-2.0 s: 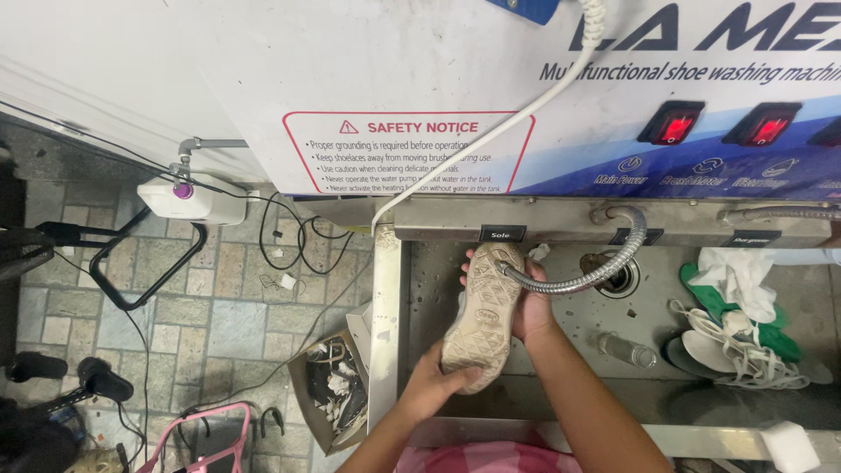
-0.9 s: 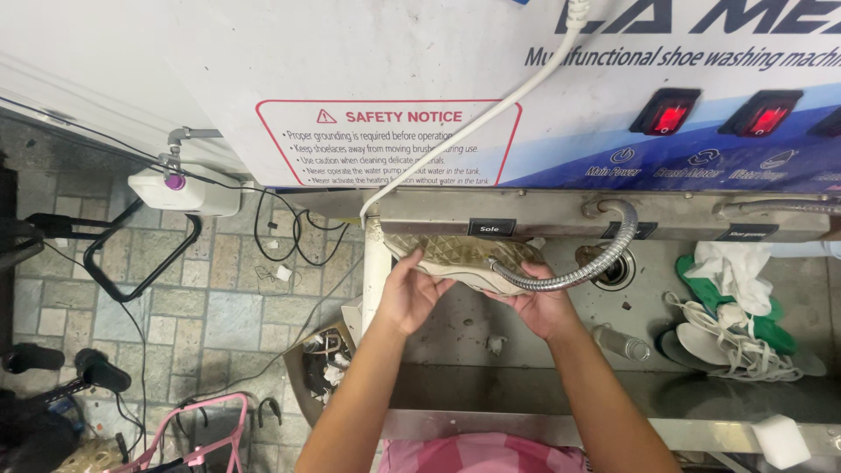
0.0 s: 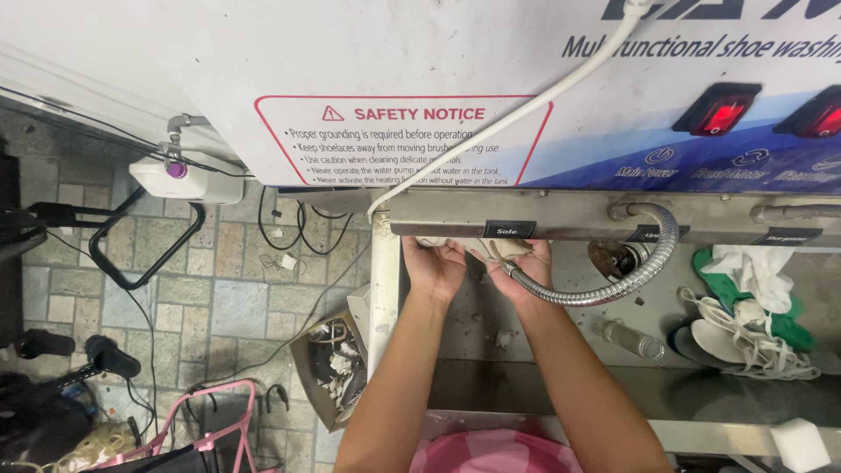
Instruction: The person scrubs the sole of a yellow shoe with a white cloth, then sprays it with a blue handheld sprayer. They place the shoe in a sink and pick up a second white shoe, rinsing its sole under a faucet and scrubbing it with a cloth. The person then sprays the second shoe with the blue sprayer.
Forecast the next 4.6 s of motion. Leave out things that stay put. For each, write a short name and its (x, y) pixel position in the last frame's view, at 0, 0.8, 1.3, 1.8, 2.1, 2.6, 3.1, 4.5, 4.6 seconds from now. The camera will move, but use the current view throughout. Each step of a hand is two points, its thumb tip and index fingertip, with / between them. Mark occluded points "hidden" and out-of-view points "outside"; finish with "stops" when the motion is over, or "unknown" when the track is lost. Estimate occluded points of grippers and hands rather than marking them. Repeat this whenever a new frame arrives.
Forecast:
beige sneaker: (476, 247) (491, 282) (518, 340) (536, 407) (471, 453) outside outside (464, 444) (464, 444)
blue spray gun with white bottle: outside outside outside outside outside outside (309, 225) (597, 306) (597, 313)
left hand: (408, 215)/(437, 207) (437, 287)/(458, 258) (450, 333)/(423, 293) (534, 401)/(518, 338) (480, 415)/(432, 368) (379, 444)/(312, 412) outside (450, 355)/(415, 324) (508, 278)/(497, 251)
right hand: (529, 227)/(507, 214) (557, 296)/(540, 252) (584, 329)/(559, 271) (587, 351)/(542, 305) (669, 285)/(630, 260) outside (292, 409)/(250, 337) (620, 365)/(621, 337) (624, 372)/(629, 322)

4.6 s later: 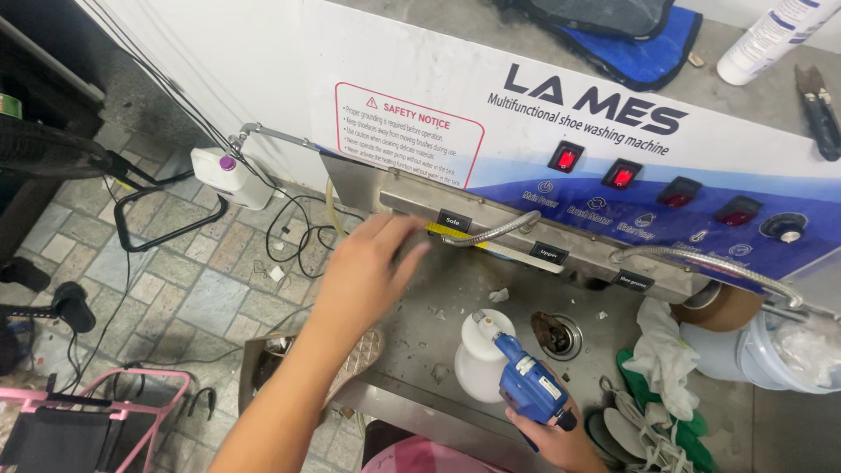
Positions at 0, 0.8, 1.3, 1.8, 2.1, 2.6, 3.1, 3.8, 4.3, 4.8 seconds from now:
beige sneaker: (347, 360) (347, 360) (318, 380) (312, 330) stops
blue spray gun with white bottle: (513, 371) (503, 376) (485, 377) (471, 352) (471, 350) (467, 352) (465, 358) (470, 350) stops
left hand: (417, 253)/(415, 231) (565, 158)/(585, 129) (347, 397)/(320, 343) (344, 343)/(318, 288) stops
right hand: (513, 416)/(529, 372) (503, 427)/(501, 412) (490, 430)/(484, 407) (469, 412)/(471, 391) (467, 408)/(471, 401) (463, 411)/(465, 394) (464, 413)/(461, 393) (466, 408)/(466, 388) stops

